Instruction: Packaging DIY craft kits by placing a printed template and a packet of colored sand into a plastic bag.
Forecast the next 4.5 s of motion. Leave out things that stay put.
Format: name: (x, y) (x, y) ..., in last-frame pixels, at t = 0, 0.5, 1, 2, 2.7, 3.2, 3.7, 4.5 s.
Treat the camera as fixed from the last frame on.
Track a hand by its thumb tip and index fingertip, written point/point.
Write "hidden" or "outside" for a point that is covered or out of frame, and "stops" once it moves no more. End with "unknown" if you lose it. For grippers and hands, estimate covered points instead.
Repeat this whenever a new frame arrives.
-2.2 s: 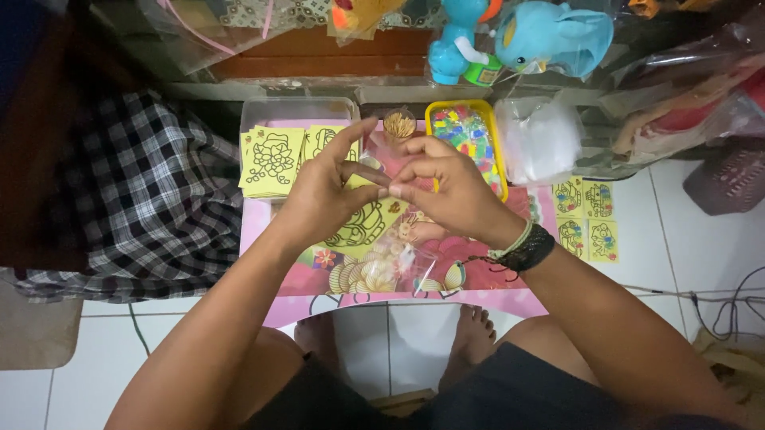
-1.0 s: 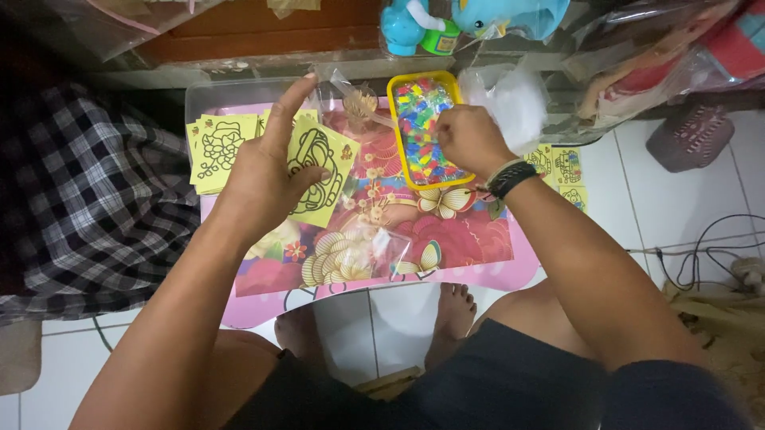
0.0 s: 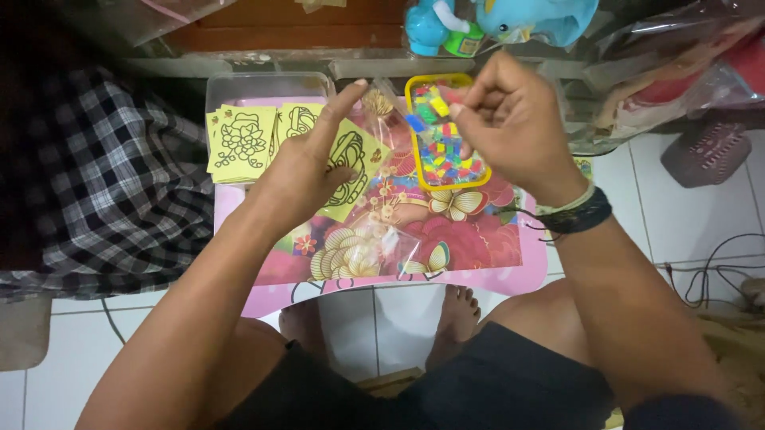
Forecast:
yellow car template card: (349, 170) (359, 175) (360, 177) (362, 158) (352, 145) (286, 124) (289, 120) (329, 134)
clear plastic bag: (359, 150) (369, 158) (369, 161) (368, 149) (357, 132) (295, 100) (300, 98) (344, 114)
colored sand packet: (429, 112) (394, 151) (386, 179) (360, 183) (337, 181) (269, 162) (272, 158) (311, 164)
wooden toothpick: hidden hidden hidden hidden hidden hidden (380, 87) (419, 75)
left hand: (342, 180)/(355, 87) (354, 192)/(373, 102) (361, 194)/(365, 95) (365, 174)/(353, 139) (334, 167)/(334, 146) (269, 152)/(256, 127) (276, 149)/(266, 123) (309, 156)/(298, 134)
right hand: (456, 117)/(480, 107) (422, 148)/(431, 147) (413, 153)/(408, 156) (408, 148)/(404, 132) (421, 84)/(412, 85) (386, 96)/(380, 95) (384, 81)/(388, 88) (450, 75)/(449, 68)

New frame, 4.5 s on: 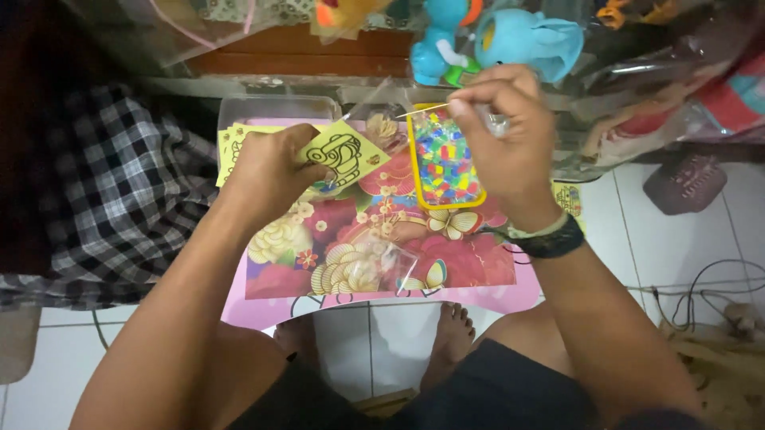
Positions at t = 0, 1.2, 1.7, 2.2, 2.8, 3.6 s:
yellow car template card: (341, 158) (365, 182) (367, 173) (364, 178) (368, 186) (359, 178)
clear plastic bag: (355, 140) (376, 166) (370, 165) (365, 170) (370, 165) (360, 174)
colored sand packet: (323, 185) (349, 214) (364, 203) (369, 205) (368, 218) hidden
left hand: (321, 177)/(312, 157) (350, 206)/(342, 183) (362, 195)/(354, 162) (350, 157)/(354, 160) (357, 173)/(363, 138) (344, 171)/(352, 149)
right hand: (455, 109)/(455, 104) (404, 152)/(395, 151) (408, 157)/(407, 157) (407, 156)/(412, 127) (408, 146)/(401, 149) (397, 169)/(394, 149)

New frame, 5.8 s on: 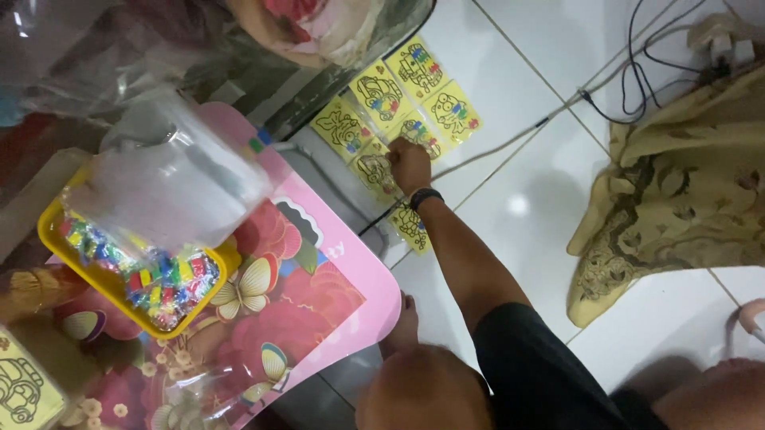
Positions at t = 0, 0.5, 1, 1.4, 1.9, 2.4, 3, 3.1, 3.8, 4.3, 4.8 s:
clear plastic bag: hidden hidden hidden hidden hidden (190, 195) (145, 174) (91, 172) outside outside outside
right hand: (388, 152)/(390, 150) (395, 147)/(397, 146) (397, 122)/(386, 122) (72, 296)/(54, 287) (188, 212)/(211, 173) (206, 199)/(204, 195) (173, 172)/(158, 161) (137, 169)/(130, 166) outside outside outside

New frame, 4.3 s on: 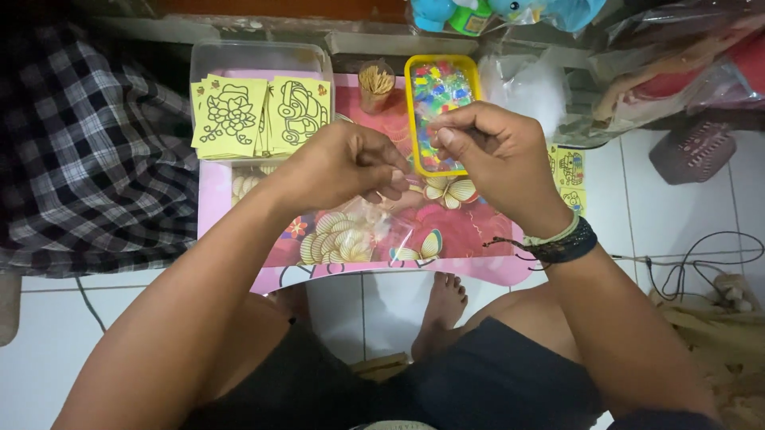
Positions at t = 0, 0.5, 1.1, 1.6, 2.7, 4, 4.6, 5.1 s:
clear plastic bag: (418, 167) (412, 182) (302, 70) (225, 18) (337, 110) (380, 140) (360, 169) (375, 139)
yellow car template card: (300, 113) (300, 113) (300, 113) (292, 101) (461, 24) (380, 147) (353, 181) (364, 161)
left hand: (391, 179)/(404, 174) (394, 187)/(409, 178) (297, 104)/(275, 101) (209, 73)/(190, 62) (333, 130)/(326, 119) (367, 162)/(366, 159) (371, 158)/(378, 144) (362, 178)/(356, 148)
right hand: (446, 136)/(433, 126) (423, 141)/(416, 129) (398, 177)/(394, 171) (306, 118)/(303, 67) (485, 56)/(514, 19) (409, 140)/(411, 113) (388, 160)/(388, 153) (420, 141)/(420, 132)

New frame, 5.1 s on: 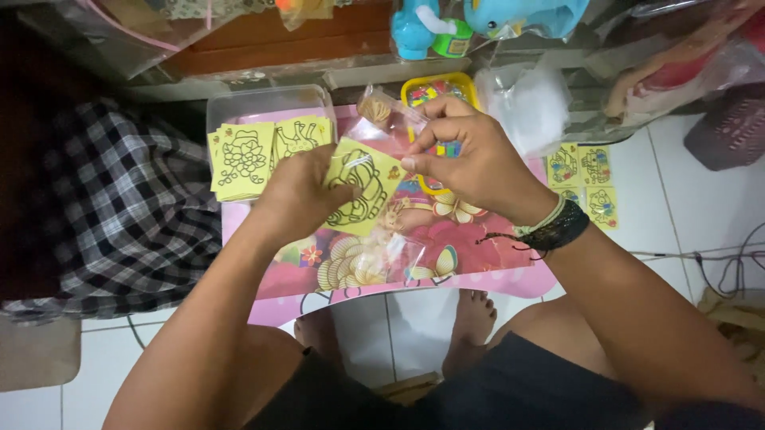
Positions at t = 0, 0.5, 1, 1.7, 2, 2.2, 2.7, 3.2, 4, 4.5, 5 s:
clear plastic bag: (368, 165) (354, 149) (350, 148) (370, 156) (375, 161) (380, 157) (373, 150) (373, 149) (310, 110) (307, 102) (313, 104)
yellow car template card: (360, 186) (345, 172) (340, 170) (366, 174) (371, 176) (377, 174) (368, 169) (369, 167) (298, 134) (289, 129) (296, 132)
colored sand packet: hidden hidden (472, 104) (430, 144) (409, 149) (409, 148) (399, 153) (412, 183) (313, 152) (307, 148) (316, 148)
left hand: (361, 202)/(354, 174) (337, 186)/(320, 175) (336, 182)/(318, 174) (352, 190)/(350, 165) (363, 195)/(361, 170) (366, 192)/(363, 168) (377, 188)/(366, 173) (367, 181)/(361, 170) (301, 147)/(290, 144) (298, 146)/(283, 145) (304, 146)/(290, 144)
right hand: (409, 163)/(408, 154) (457, 155)/(451, 145) (467, 108)/(463, 101) (431, 143)/(418, 138) (412, 151)/(405, 136) (413, 141)/(405, 135) (401, 119)/(403, 136) (393, 140)/(392, 142) (382, 102)/(380, 103) (380, 103)/(377, 107) (383, 104)/(383, 107)

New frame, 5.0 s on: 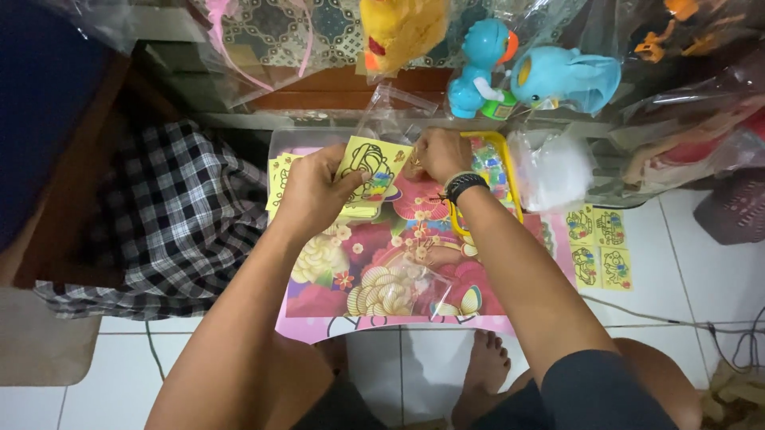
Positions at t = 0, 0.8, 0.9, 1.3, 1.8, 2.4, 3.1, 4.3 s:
clear plastic bag: (380, 148) (379, 144) (380, 144) (384, 140) (414, 174) (420, 184) (431, 193) (443, 198)
yellow car template card: (372, 171) (368, 168) (370, 167) (373, 166) (400, 190) (407, 199) (417, 207) (430, 207)
colored sand packet: (377, 185) (371, 184) (373, 183) (378, 181) (407, 201) (415, 208) (424, 218) (443, 214)
wooden toothpick: hidden hidden hidden (437, 148) (505, 148) (487, 160) (461, 178) hidden
left hand: (367, 182)/(355, 179) (364, 179)/(350, 181) (366, 179)/(350, 182) (368, 177)/(350, 180) (389, 197)/(379, 197) (398, 206)/(383, 205) (408, 217)/(406, 205) (423, 212)/(428, 199)
right hand: (423, 151)/(423, 153) (427, 142)/(426, 149) (430, 142)/(428, 149) (451, 137)/(456, 136) (532, 145)/(537, 146) (502, 171)/(508, 171) (463, 181)/(470, 183) (480, 176)/(482, 177)

